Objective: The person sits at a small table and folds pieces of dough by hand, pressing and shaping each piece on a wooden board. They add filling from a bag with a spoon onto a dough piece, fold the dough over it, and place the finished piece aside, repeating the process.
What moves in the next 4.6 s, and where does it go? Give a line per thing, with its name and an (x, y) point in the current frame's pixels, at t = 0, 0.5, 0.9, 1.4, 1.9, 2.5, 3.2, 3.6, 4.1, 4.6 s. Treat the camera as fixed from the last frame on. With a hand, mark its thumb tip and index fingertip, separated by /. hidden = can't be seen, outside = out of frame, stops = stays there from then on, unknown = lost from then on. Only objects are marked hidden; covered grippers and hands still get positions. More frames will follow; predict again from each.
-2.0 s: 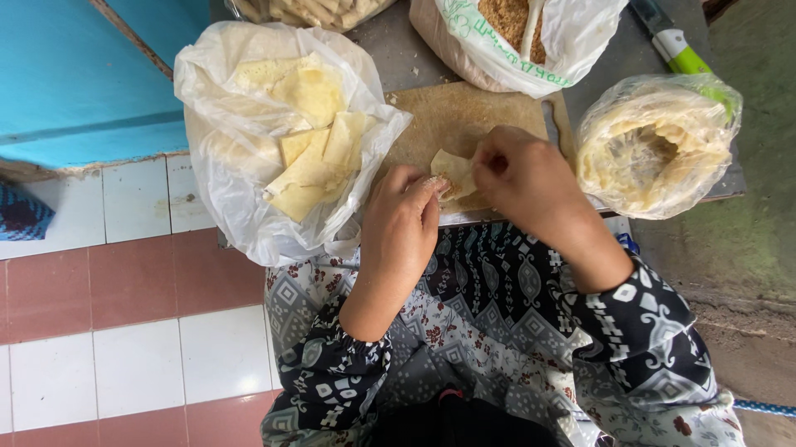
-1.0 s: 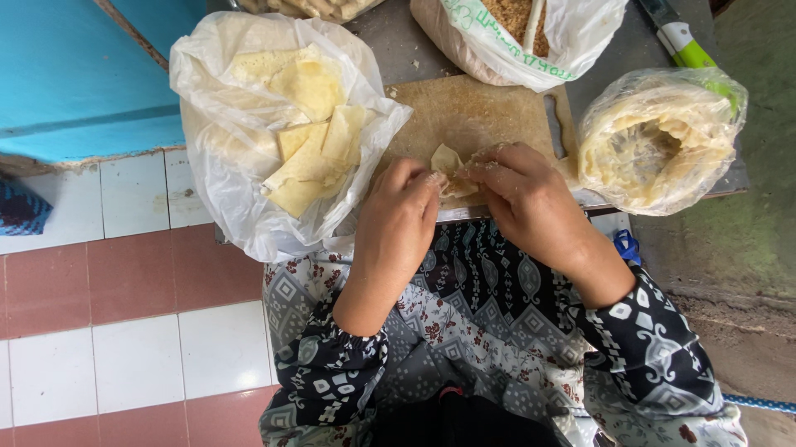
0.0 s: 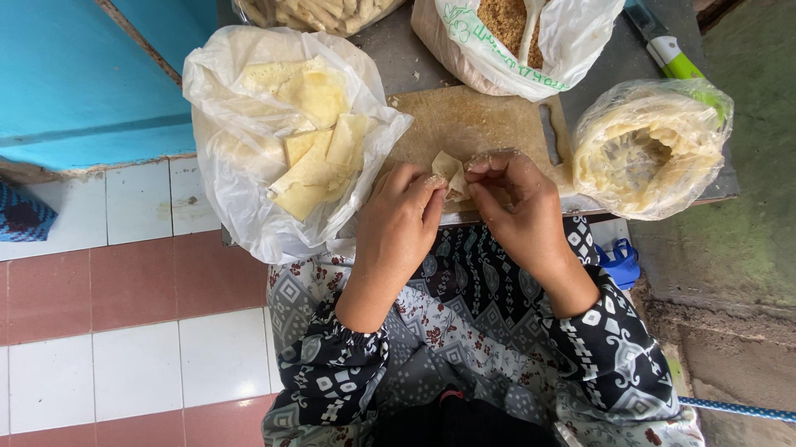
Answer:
small pale dough wrapper: (450, 176) (452, 176) (448, 173) (452, 176) (444, 178) (440, 174) (440, 169) stops
left hand: (441, 190)/(438, 181) (445, 188)/(440, 179) (444, 192)/(440, 179) (443, 193)/(443, 182) (437, 206)/(436, 190) (439, 202)/(434, 187) (436, 191)/(433, 182) (437, 189)/(432, 182) (430, 175)/(423, 171) (433, 189)/(429, 178)
right hand: (475, 188)/(479, 171) (472, 190)/(478, 177) (465, 186)/(469, 173) (479, 188)/(486, 160) (464, 197)/(469, 170) (454, 194)/(475, 154) (455, 202)/(458, 169) (455, 179)/(469, 136) (451, 196)/(463, 167) (448, 187)/(458, 149)

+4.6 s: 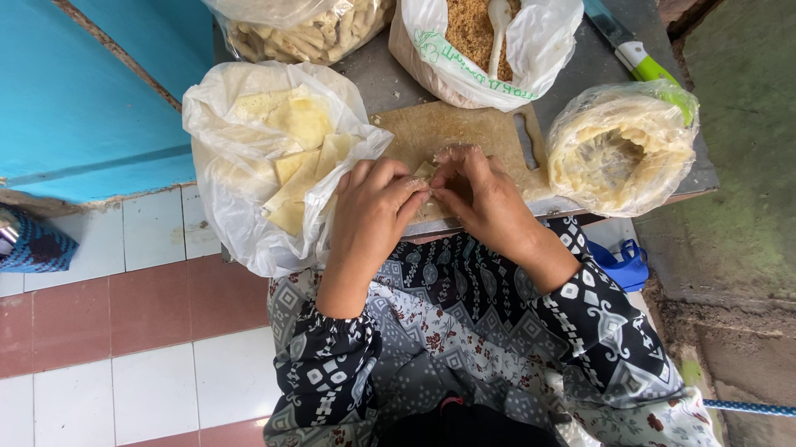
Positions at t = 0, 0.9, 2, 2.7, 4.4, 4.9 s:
left hand: (424, 197)/(420, 186) (424, 191)/(420, 163) (426, 181)/(422, 148) (415, 174)/(414, 161) (256, 165)/(241, 161) (340, 158)/(341, 146)
right hand: (440, 193)/(446, 157) (434, 186)/(433, 150) (438, 174)/(444, 138) (436, 171)/(435, 149) (349, 33)/outside (381, 64)/(390, 3)

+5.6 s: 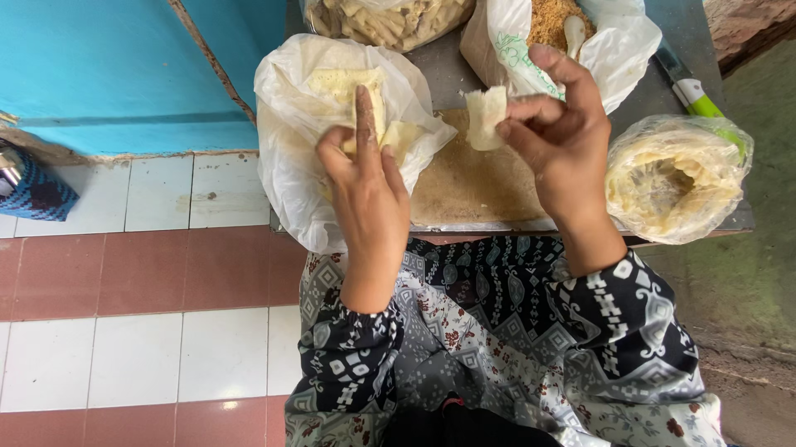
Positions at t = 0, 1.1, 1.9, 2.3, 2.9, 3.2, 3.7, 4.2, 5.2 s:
small pale dough wrapper: (485, 118) (483, 184) (481, 190) (482, 192) (473, 194) (472, 193) (504, 191) (488, 194) (489, 198)
white plastic spoon: (573, 40) (573, 40) (573, 40) (573, 40) (573, 40) (573, 40) (574, 56) (570, 50) (575, 42)
left hand: (394, 147)/(373, 110) (464, 180)/(464, 164) (457, 180)/(452, 175) (465, 185)/(460, 171) (453, 183)/(450, 165) (456, 183)/(451, 172) (499, 175)/(493, 172) (465, 188)/(460, 182) (465, 194)/(463, 188)
right hand: (502, 131)/(533, 63) (512, 181)/(524, 151) (647, 210)/(627, 182) (660, 198)/(635, 186) (500, 201)/(482, 163) (505, 202)/(480, 164) (565, 97)/(579, 80) (557, 92)/(568, 76) (560, 11)/(555, 29)

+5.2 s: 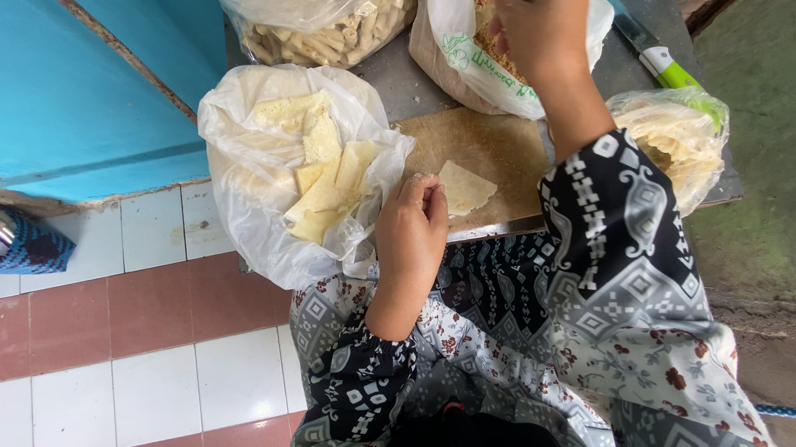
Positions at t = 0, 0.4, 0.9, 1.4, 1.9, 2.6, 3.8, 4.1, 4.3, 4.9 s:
small pale dough wrapper: (464, 189) (461, 189) (460, 185) (461, 186) (454, 185) (458, 180) (453, 183) (448, 182) stops
white plastic spoon: (528, 15) (530, 12) (549, 12) (548, 19) (495, 168) (490, 163) (495, 53) stops
left hand: (439, 189)/(436, 183) (437, 186)/(434, 180) (433, 184)/(431, 178) (433, 185)/(430, 178) (432, 189)/(428, 172) (426, 183)/(426, 161) (442, 194)/(432, 182) (444, 195)/(434, 181) (445, 192)/(437, 178) (436, 211)/(436, 194)
right hand: outside/(508, 3) outside outside/(573, 7) outside/(587, 5) (554, 166)/(543, 168) (518, 202)/(522, 198) (478, 159)/(487, 128) (468, 178)/(473, 146) (470, 186)/(464, 165) (467, 213)/(458, 194)

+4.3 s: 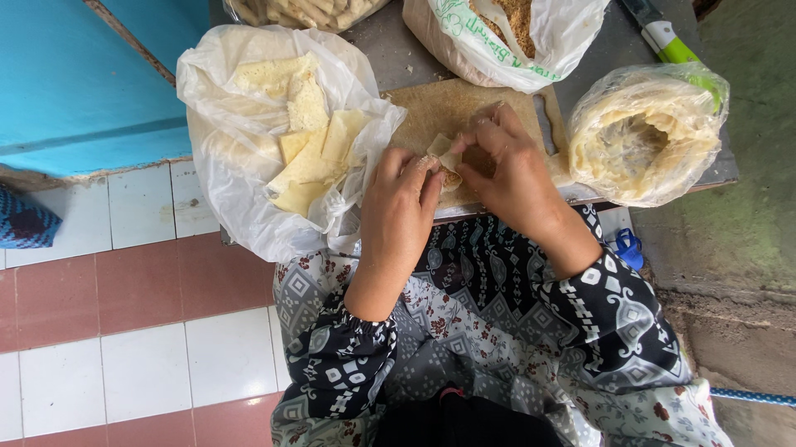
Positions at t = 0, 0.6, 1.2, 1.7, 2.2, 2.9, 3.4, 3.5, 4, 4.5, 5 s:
small pale dough wrapper: (444, 163) (441, 166) (440, 157) (435, 156) (434, 159) (433, 157) (433, 160) (431, 159) (434, 150) (434, 155) (421, 156)
left hand: (440, 174)/(432, 159) (431, 192)/(431, 175) (436, 169)/(433, 161) (430, 177)/(424, 164) (425, 180)/(425, 162) (429, 175)/(429, 147) (426, 186)/(422, 173) (430, 186)/(422, 173) (431, 162)/(425, 157) (428, 167)/(425, 154) (425, 167)/(422, 135)
right hand: (466, 168)/(461, 146) (462, 196)/(453, 176) (450, 182)/(462, 172) (449, 169)/(456, 161) (446, 174)/(453, 165) (445, 173)/(447, 162) (447, 186)/(446, 170) (446, 176)/(447, 165) (448, 174)/(448, 159) (440, 175)/(437, 146) (440, 161)/(441, 131)

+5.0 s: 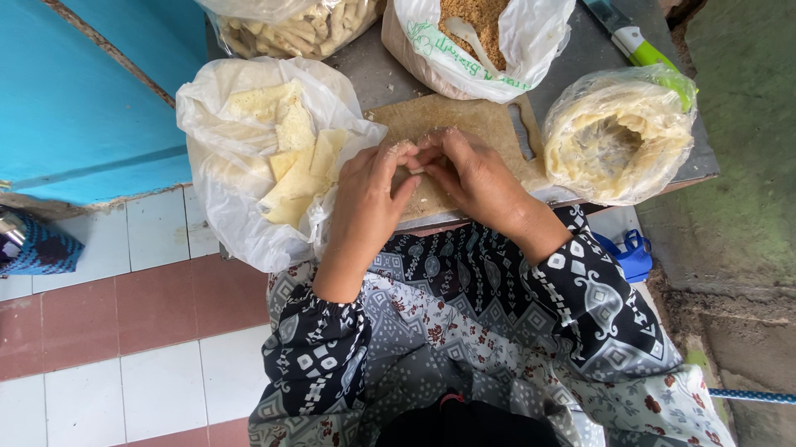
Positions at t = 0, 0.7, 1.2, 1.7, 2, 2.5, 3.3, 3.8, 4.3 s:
small pale dough wrapper: (410, 166) (421, 156) (420, 153) (423, 142) (425, 137) hidden hidden hidden hidden
small pale dough wrapper: hidden hidden hidden hidden hidden hidden (315, 171) (305, 143) (383, 112)
left hand: (415, 177)/(410, 147) (411, 174)/(416, 152) (416, 165)/(414, 131) (416, 144)/(407, 81) (319, 111)/(262, 75) (192, 158)/(120, 157) (287, 160)/(277, 147) (271, 148)/(270, 142) (376, 133)/(365, 122)
right hand: (429, 170)/(428, 141) (434, 159)/(437, 141) (431, 159)/(432, 119) (434, 151)/(437, 103) (437, 145)/(440, 84) (378, 70)/(361, 9) (331, 152)/(285, 108) (322, 128)/(294, 72) (403, 114)/(413, 70)

